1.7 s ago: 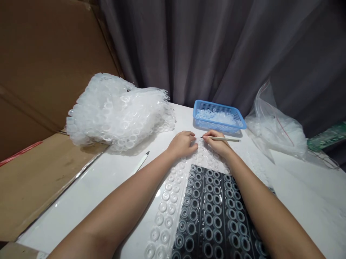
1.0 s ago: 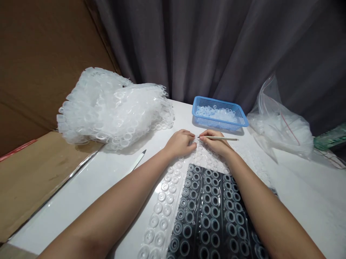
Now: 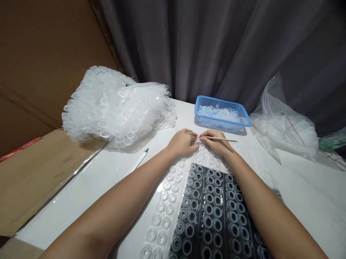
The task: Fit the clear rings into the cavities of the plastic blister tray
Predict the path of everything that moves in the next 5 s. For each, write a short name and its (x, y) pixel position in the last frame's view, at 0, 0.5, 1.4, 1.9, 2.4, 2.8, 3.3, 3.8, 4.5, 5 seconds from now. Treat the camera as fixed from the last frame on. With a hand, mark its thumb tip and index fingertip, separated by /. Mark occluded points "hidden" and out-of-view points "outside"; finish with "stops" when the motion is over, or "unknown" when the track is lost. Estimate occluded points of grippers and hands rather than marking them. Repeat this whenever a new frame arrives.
slim pale green pointed tool: (218, 139) (220, 140) (219, 143) (224, 140) (222, 142) (221, 143) (219, 149) (223, 148) (222, 152) (221, 156)
left hand: (198, 143)/(199, 142) (197, 142)/(196, 143) (196, 141)/(198, 142) (196, 141)/(196, 143) (196, 145)/(198, 139) (196, 146)/(198, 139) (196, 146)/(198, 138) (195, 147)/(198, 139) (193, 152)/(199, 138) (194, 152)/(199, 139)
right hand: (201, 138)/(199, 138) (207, 132)/(206, 134) (201, 142)/(199, 143) (208, 133)/(208, 134) (202, 145)/(202, 145) (202, 146)/(201, 146) (200, 148)/(199, 149) (212, 138)/(210, 138) (202, 151)/(200, 152) (200, 153)/(198, 155)

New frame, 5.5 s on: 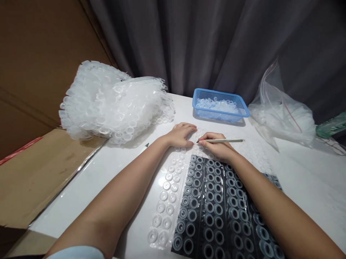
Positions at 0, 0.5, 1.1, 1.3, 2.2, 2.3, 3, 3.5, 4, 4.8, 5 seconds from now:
slim pale green pointed tool: (220, 141) (218, 142) (224, 144) (221, 144) (219, 150) (219, 153) (224, 153) (222, 154) (222, 164) (225, 161) (224, 162)
left hand: (192, 144)/(198, 132) (193, 144)/(198, 131) (192, 146)/(199, 131) (192, 150)/(198, 131) (192, 150)/(199, 131) (192, 150)/(199, 131) (190, 157)/(198, 131) (191, 156)/(198, 131) (191, 158)/(199, 131) (188, 159)/(198, 131) (188, 160)/(198, 131)
right hand: (200, 142)/(199, 143) (198, 143)/(198, 144) (204, 136)/(204, 137) (199, 146)/(200, 146) (199, 149)/(197, 150) (199, 147)/(197, 149) (200, 154)/(199, 153) (199, 155)/(197, 154) (200, 153)/(197, 154) (199, 161)/(198, 162) (198, 161)/(197, 162)

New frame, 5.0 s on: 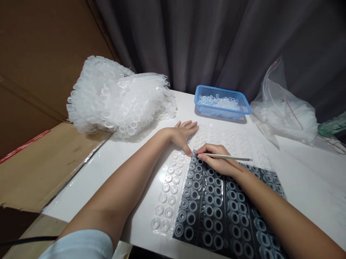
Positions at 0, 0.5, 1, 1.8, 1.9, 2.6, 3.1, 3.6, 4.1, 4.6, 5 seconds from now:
slim pale green pointed tool: (224, 156) (223, 164) (227, 164) (223, 165) (222, 168) (230, 171) (224, 172) (223, 174) (217, 182) (235, 181) (225, 182)
left hand: (189, 155)/(199, 127) (190, 156)/(198, 127) (190, 162)/(205, 126) (189, 163)/(205, 133) (189, 163)/(205, 133) (190, 165)/(206, 134) (191, 173)/(202, 146) (191, 173)/(202, 148) (191, 173)/(202, 148) (187, 179)/(202, 148) (187, 180)/(202, 148)
right hand: (199, 155)/(198, 156) (206, 145)/(204, 144) (199, 163)/(198, 162) (198, 164)/(196, 163) (197, 165)/(194, 165) (213, 150)/(210, 149) (197, 172)/(196, 171) (198, 171)/(197, 173) (194, 174)/(194, 177) (206, 171)/(207, 172) (197, 180)/(197, 181)

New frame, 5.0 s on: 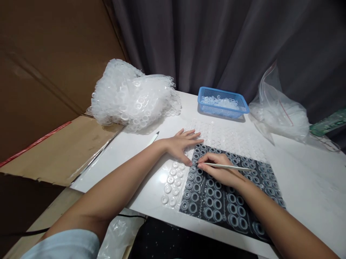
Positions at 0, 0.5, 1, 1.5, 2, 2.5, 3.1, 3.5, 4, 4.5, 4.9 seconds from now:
slim pale green pointed tool: (223, 166) (223, 192) (225, 171) (223, 174) (234, 185) (225, 181) (230, 195) (241, 171) (227, 180) (226, 192) (235, 203)
left hand: (190, 166)/(203, 141) (190, 168)/(204, 141) (186, 172)/(203, 142) (186, 172)/(204, 143) (187, 173)/(204, 143) (186, 172)/(203, 143) (187, 173)/(204, 142) (187, 172)/(203, 142) (186, 182)/(205, 148) stops
right hand: (199, 165)/(199, 166) (202, 164)/(199, 165) (198, 173)/(199, 174) (198, 172)/(199, 174) (208, 162)/(205, 162) (199, 177)/(199, 178) (197, 175)/(194, 177) (208, 164)/(210, 166) (199, 180)/(198, 182) (197, 184)/(197, 187) (208, 169)/(203, 169)

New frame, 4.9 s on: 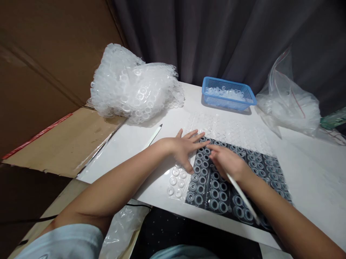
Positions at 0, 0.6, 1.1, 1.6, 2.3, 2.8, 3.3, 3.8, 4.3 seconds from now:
slim pale green pointed tool: (241, 195) (233, 183) (233, 197) (252, 194) (237, 204) (237, 216) (245, 227) (245, 223) (244, 222)
left hand: (190, 175)/(210, 142) (189, 180)/(211, 143) (187, 182)/(211, 145) (186, 187)/(211, 148) (188, 193)/(217, 156) (188, 192)/(217, 156) (188, 194)/(218, 157) (190, 154)/(194, 154) (203, 145)/(204, 142)
right hand: (213, 161)/(208, 161) (202, 182)/(203, 185) (201, 185)/(199, 189) (219, 164)/(215, 166) (201, 196)/(200, 199) (200, 197)/(199, 199) (212, 186)/(204, 181) (205, 204)/(203, 206) (205, 213)/(202, 213)

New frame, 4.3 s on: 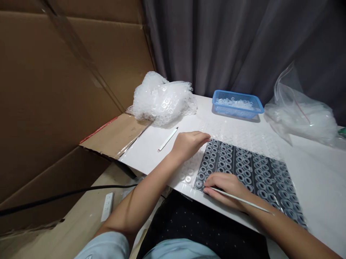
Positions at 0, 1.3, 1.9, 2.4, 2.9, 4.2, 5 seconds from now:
slim pale green pointed tool: (239, 199) (236, 201) (249, 221) (229, 190) (222, 191) (222, 179) (222, 194)
left hand: (208, 139)/(210, 137) (203, 207)/(201, 191) (203, 204)/(200, 192) (192, 199)/(189, 187) (193, 197)/(190, 186) stops
right hand: (207, 190)/(205, 190) (206, 190)/(204, 190) (214, 183)/(208, 180) (198, 183)/(196, 184) (193, 184)/(191, 187) (195, 175)/(195, 176) (200, 169)/(197, 171)

